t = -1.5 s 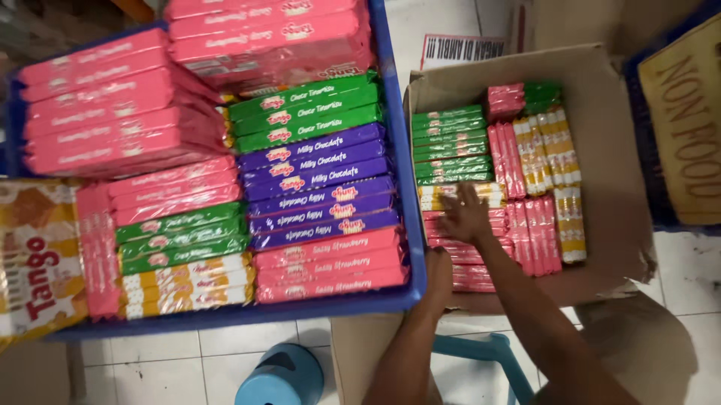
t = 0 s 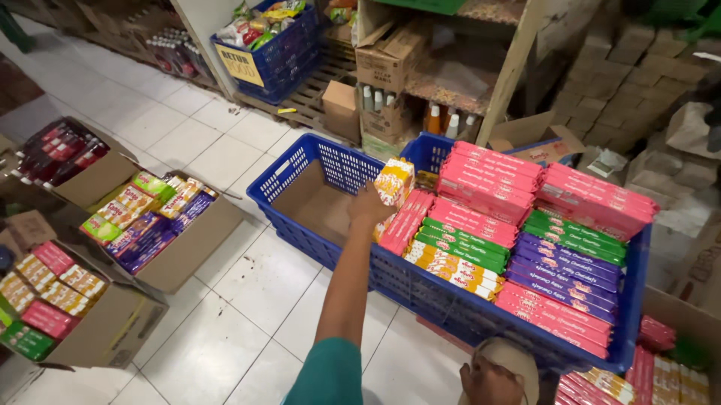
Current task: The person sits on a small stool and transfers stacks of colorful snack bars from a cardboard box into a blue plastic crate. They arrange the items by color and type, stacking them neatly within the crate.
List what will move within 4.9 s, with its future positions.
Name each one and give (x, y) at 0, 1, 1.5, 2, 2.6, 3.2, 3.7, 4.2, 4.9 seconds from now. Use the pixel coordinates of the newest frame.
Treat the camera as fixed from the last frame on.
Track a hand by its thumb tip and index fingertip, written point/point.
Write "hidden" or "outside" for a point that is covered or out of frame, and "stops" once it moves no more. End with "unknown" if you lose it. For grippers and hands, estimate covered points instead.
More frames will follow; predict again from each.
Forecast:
yellow-white wafer pack stack: (394, 182) (556, 331) outside (603, 343) (612, 355) stops
pink wafer pack stack: (595, 200) (595, 200) (595, 200) (595, 200) (595, 200) (595, 200) (595, 200) (605, 194) outside
left hand: (398, 208)/(369, 185) (550, 367)/(528, 320) outside/(612, 396) (549, 389)/outside outside outside (595, 211)/(622, 194) (618, 216)/(610, 184) outside
right hand: (469, 365)/(476, 365) (576, 394)/(571, 339) outside (612, 355)/(606, 333) (576, 347)/(591, 324) (618, 322)/(636, 301) (586, 319)/(623, 298) (584, 320)/(624, 297) outside

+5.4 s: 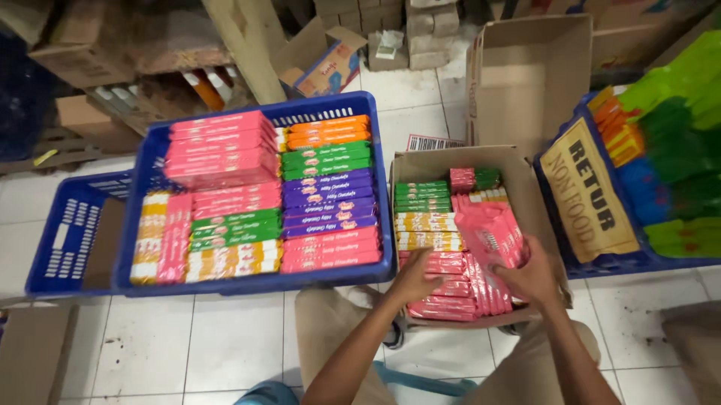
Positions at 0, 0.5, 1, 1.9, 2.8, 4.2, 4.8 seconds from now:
pink wafer pack stack: (491, 242) (451, 199) (424, 201) stops
pink wafer pack stack: (220, 163) (220, 163) (220, 163) (220, 163) (228, 168) (458, 187) (422, 183)
left hand: (444, 281)/(436, 246) (403, 307)/(406, 282) (406, 303)/(408, 280) unknown
right hand: (490, 269)/(513, 238) (451, 204)/(448, 190) (415, 212)/(416, 193) (353, 249)/(350, 235) (342, 258)/(348, 244) (455, 203)/(460, 176) (413, 194)/(416, 175)

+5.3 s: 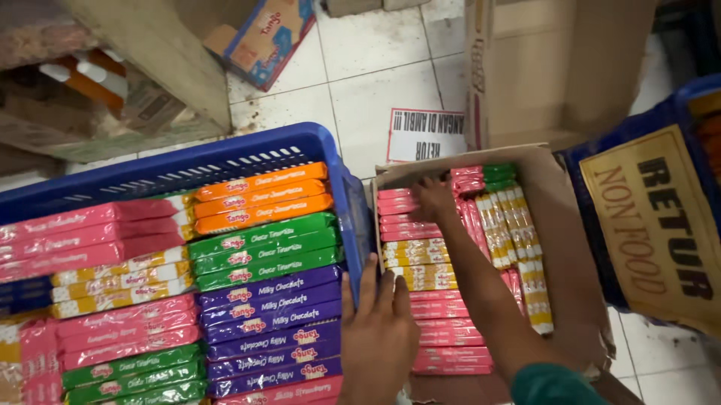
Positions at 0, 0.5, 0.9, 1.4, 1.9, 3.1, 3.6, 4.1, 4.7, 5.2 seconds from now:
pink wafer pack stack: (411, 200) (426, 201) stops
pink wafer pack stack: (79, 239) (79, 239) (79, 239) (79, 239) (79, 239) outside outside (535, 273) (511, 292) (514, 300)
left hand: (404, 307)/(400, 278) (418, 315)/(403, 275) (424, 309)/(407, 272) (419, 319)/(402, 287) (280, 278)/(285, 266) outside outside (432, 389)/(418, 360) (448, 404)/(433, 373) (440, 380)/(432, 373)
right hand: (409, 215)/(413, 186) (438, 187)/(447, 180) (440, 194)/(442, 175) (417, 226)/(415, 211) (300, 399)/(296, 362) outside outside (521, 307)/(563, 290) (489, 316)/(516, 305) (495, 335)/(518, 308)

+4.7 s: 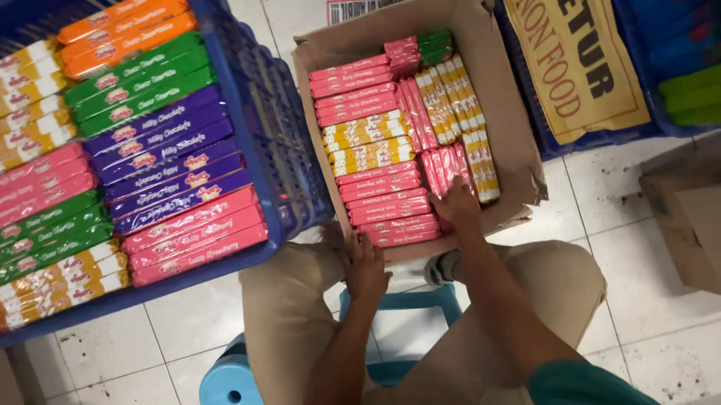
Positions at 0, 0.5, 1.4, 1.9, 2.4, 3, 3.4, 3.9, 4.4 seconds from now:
yellow-white wafer pack stack: (62, 287) (62, 287) (62, 287) (62, 287) (62, 287) (62, 287) (62, 287) (62, 287) (72, 298)
left hand: (391, 273)/(375, 248) (385, 256)/(376, 249) (382, 247)/(375, 234) (385, 254)/(379, 242) (364, 309)/(364, 293) (150, 276)/(141, 257) (155, 269)/(151, 250) (180, 225)/(171, 216) (132, 238)/(132, 228)
right hand: (428, 192)/(457, 181) (434, 208)/(458, 184) (458, 221)/(486, 206) (443, 231)/(453, 225) (419, 260)/(422, 240) (282, 315)/(262, 264) (293, 312)/(268, 262) stops

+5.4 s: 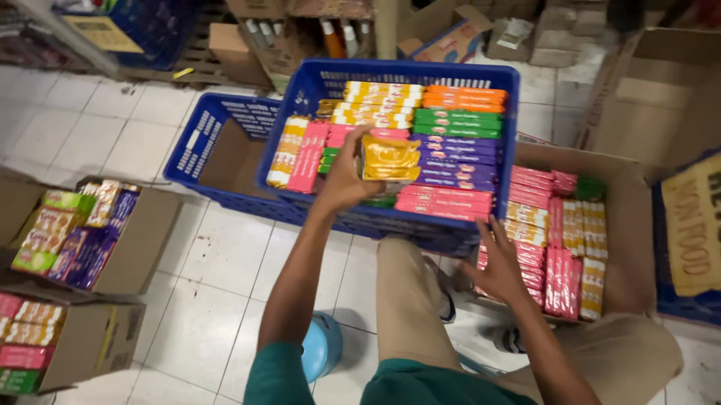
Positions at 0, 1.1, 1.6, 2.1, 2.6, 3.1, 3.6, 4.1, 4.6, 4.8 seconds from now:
yellow-white wafer pack stack: (390, 159) (620, 244) (594, 281) (587, 284) stops
pink wafer pack stack: (444, 202) (444, 202) (444, 202) (444, 202) (444, 202) (444, 202) (451, 198) (465, 184) (487, 186) (574, 219)
left hand: (387, 189)/(373, 129) (493, 302)/(493, 285) (486, 306)/(492, 282) (506, 305)/(507, 289) (418, 194)/(417, 186) (392, 195)/(404, 194) (393, 187)/(401, 189) (487, 188)/(494, 167) (479, 212)/(498, 172) (551, 245)/(597, 207)
right hand: (459, 265)/(480, 216) (608, 243)/(644, 240) (581, 271)/(596, 261) (568, 263)/(578, 258) (511, 304)/(511, 294) (505, 296)/(503, 287) (508, 300)/(509, 291) (518, 299)/(521, 281) (524, 297)/(543, 274) (554, 280)/(616, 223)

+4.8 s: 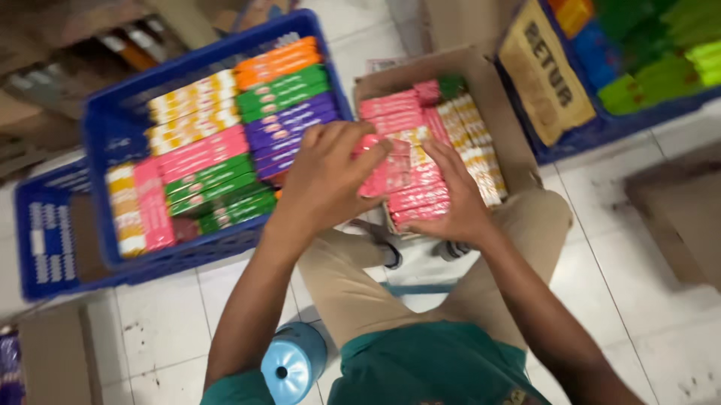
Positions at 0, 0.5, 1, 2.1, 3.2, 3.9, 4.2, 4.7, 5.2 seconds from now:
pink wafer pack stack: (381, 166) (504, 101) (499, 150) (500, 163) stops
green wafer pack stack: (210, 183) (210, 183) (210, 183) (210, 183) (219, 185) (210, 142) (386, 142) (476, 100) (445, 104)
left hand: (380, 198)/(388, 148) (457, 170)/(445, 140) (408, 236)/(403, 220) (409, 236)/(411, 225) (241, 193)/(232, 164) (226, 174)/(169, 121) (386, 170)/(350, 108) (404, 208)/(391, 189) (395, 230)/(386, 209)
right hand: (404, 225)/(424, 145) (494, 126)/(531, 81) (485, 153)/(497, 134) (438, 190)/(445, 170) (343, 233)/(327, 184) (322, 229)/(330, 167) (396, 185)/(426, 96) (464, 107)/(501, 74) (432, 114)/(443, 91)

